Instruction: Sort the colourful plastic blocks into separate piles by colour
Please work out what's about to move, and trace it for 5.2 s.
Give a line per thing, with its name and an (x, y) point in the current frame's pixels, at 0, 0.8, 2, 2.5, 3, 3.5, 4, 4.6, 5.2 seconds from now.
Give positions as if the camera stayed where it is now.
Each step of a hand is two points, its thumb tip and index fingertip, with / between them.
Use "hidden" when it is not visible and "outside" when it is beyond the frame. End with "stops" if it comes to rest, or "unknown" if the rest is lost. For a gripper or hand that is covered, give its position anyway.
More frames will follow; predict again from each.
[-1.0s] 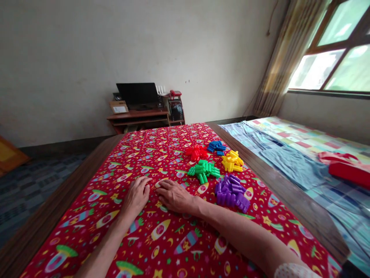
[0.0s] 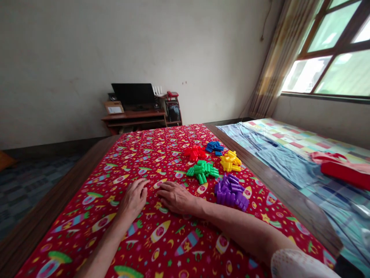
left hand: (146, 188)/(150, 182) (145, 188)/(150, 182) (145, 188)/(149, 183) (145, 189)/(148, 183) (145, 189)/(148, 183) (145, 188)/(150, 181) (233, 231)/(236, 216) (202, 190)/(200, 187) (149, 186)/(155, 184)
right hand: (159, 202)/(158, 199) (159, 201)/(158, 199) (244, 139)/(232, 142) (225, 135)/(217, 139) (203, 134)/(195, 142) (202, 138)/(192, 145) (195, 154)/(184, 159) (216, 162)/(211, 165) (177, 137)/(174, 141)

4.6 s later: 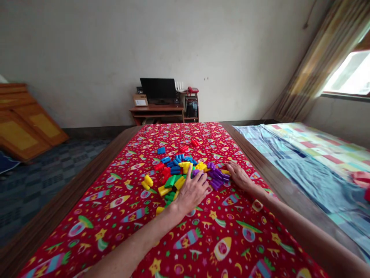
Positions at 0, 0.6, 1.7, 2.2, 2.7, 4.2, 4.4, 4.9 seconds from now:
left hand: (209, 191)/(207, 188) (159, 178)/(164, 176) (140, 238)/(140, 201) (128, 180)/(125, 166) (130, 160)/(137, 162) (108, 209)/(109, 189) (117, 212)/(109, 192) (154, 250)/(159, 211)
right hand: (227, 165)/(222, 167) (191, 134)/(188, 138) (175, 187)/(169, 167) (143, 171)/(141, 160) (145, 163)/(140, 165) (159, 185)/(151, 174) (167, 206)/(160, 182) (165, 244)/(146, 227)

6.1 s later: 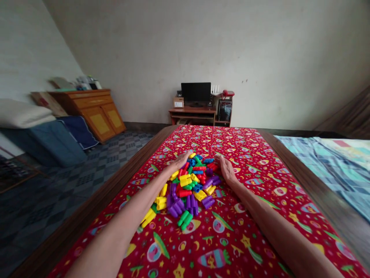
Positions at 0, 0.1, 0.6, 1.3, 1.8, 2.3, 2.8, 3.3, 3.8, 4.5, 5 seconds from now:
red plastic block: hidden hidden hidden hidden hidden hidden hidden hidden hidden (227, 196) (228, 209)
red plastic block: hidden hidden hidden hidden hidden hidden hidden hidden hidden (232, 215) (236, 230)
red plastic block: hidden hidden hidden hidden hidden hidden hidden hidden hidden (245, 190) (251, 195)
yellow plastic block: hidden hidden hidden hidden hidden hidden (250, 216) (250, 216) (250, 216) (250, 218) (256, 223)
green plastic block: hidden hidden hidden hidden hidden hidden hidden hidden (223, 173) (221, 167) (220, 165)
purple plastic block: hidden hidden hidden hidden hidden hidden hidden hidden hidden (222, 215) (205, 242)
left hand: (190, 149)/(195, 151) (201, 154)/(207, 158) (170, 225)/(163, 184) (177, 159)/(178, 151) (220, 162)/(224, 160) (229, 232)/(240, 215) (223, 152)/(225, 149) (226, 171)/(229, 168) (205, 183)/(210, 172) (197, 177)/(203, 171) (206, 184)/(208, 173)
right hand: (222, 154)/(213, 155) (223, 154)/(214, 155) (220, 155)/(210, 157) (236, 150)/(224, 156) (239, 150)/(224, 157) (236, 152)/(225, 160) (237, 153)/(226, 159) (237, 147)/(226, 155) (231, 149)/(219, 155) (229, 173)/(227, 174) (225, 177)/(218, 175)

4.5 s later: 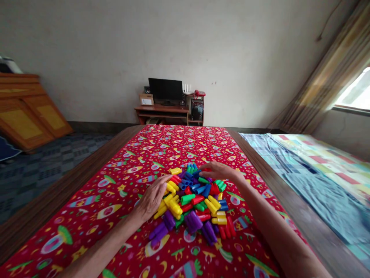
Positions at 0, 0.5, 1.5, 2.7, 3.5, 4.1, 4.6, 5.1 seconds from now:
red plastic block: (197, 200) (200, 213) stops
red plastic block: (203, 219) (207, 235) stops
red plastic block: hidden hidden hidden (219, 192) (216, 190) (225, 157) (235, 160) (234, 160)
red plastic block: (214, 189) (238, 153) stops
yellow plastic block: (219, 218) (225, 224) stops
purple plastic block: (193, 222) (174, 258) stops
left hand: (164, 184)/(172, 176) (175, 191)/(177, 177) (176, 195)/(177, 180) (175, 194)/(178, 180) (175, 194)/(177, 180) (174, 194)/(177, 181) stops
right hand: (200, 175)/(199, 175) (195, 179)/(189, 178) (206, 188)/(195, 178) (223, 166)/(221, 168) (212, 193)/(200, 182) (224, 159)/(220, 157) (234, 156)/(238, 159) (231, 156)/(229, 156)

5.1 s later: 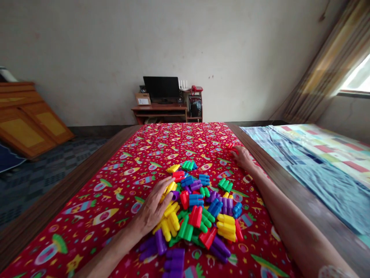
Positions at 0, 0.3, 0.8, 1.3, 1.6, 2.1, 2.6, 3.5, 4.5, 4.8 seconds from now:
red plastic block: (179, 176) (179, 175) (190, 165) (228, 148) hidden hidden hidden hidden hidden hidden
red plastic block: (184, 200) (184, 200) (184, 200) (184, 198) (188, 194) (200, 159) hidden hidden hidden hidden
red plastic block: (196, 216) (196, 216) (196, 216) (196, 216) (196, 216) (196, 216) (196, 216) (196, 227) (198, 164) (237, 145)
red plastic block: hidden hidden hidden (200, 194) (200, 194) (200, 194) (199, 192) (220, 150) hidden hidden
green plastic block: (186, 230) (186, 230) (186, 230) (186, 230) (186, 230) (186, 230) (186, 230) (186, 230) (186, 230) (194, 231)
left hand: (170, 193)/(174, 180) (177, 177)/(179, 171) (189, 168)/(187, 159) (193, 203)/(194, 197) (187, 195)/(192, 192) (196, 180)/(196, 169) (194, 193)/(199, 189) (195, 227)/(193, 210) (193, 175)/(190, 170) (187, 221)/(185, 214)
right hand: (231, 151)/(229, 151) (224, 149)/(224, 155) (194, 168)/(187, 160) (232, 149)/(229, 144) (218, 149)/(214, 149) (203, 157)/(200, 158) (237, 146)/(233, 146) (223, 148)/(226, 155) (201, 164)/(205, 170) (241, 146)/(240, 149)

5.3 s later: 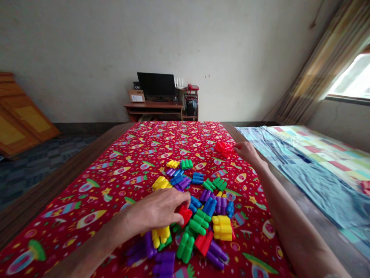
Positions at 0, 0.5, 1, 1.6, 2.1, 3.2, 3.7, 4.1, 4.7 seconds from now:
red plastic block: (203, 242) (203, 242) (203, 245) (196, 179) (220, 144) hidden hidden hidden hidden
red plastic block: hidden hidden hidden hidden hidden (212, 201) (204, 150) hidden hidden
red plastic block: (184, 214) (185, 170) (230, 142) hidden hidden hidden hidden hidden hidden
blue plastic block: (230, 209) (230, 209) (230, 209) (230, 209) (232, 213) (226, 199) stops
left hand: (180, 215)/(183, 212) (186, 172)/(186, 169) (206, 269)/(215, 243) (194, 184)/(194, 186) (224, 237)/(231, 217) (210, 208)/(211, 194) (186, 172)/(187, 159) (175, 169)/(178, 165) (171, 163)/(174, 164)
right hand: (236, 149)/(233, 150) (194, 167)/(193, 169) (232, 141)/(231, 140) (219, 147)/(217, 150) (221, 141)/(220, 144) (216, 146)/(220, 155) (207, 150)/(211, 157) (236, 147)/(237, 149) (202, 154)/(196, 153)

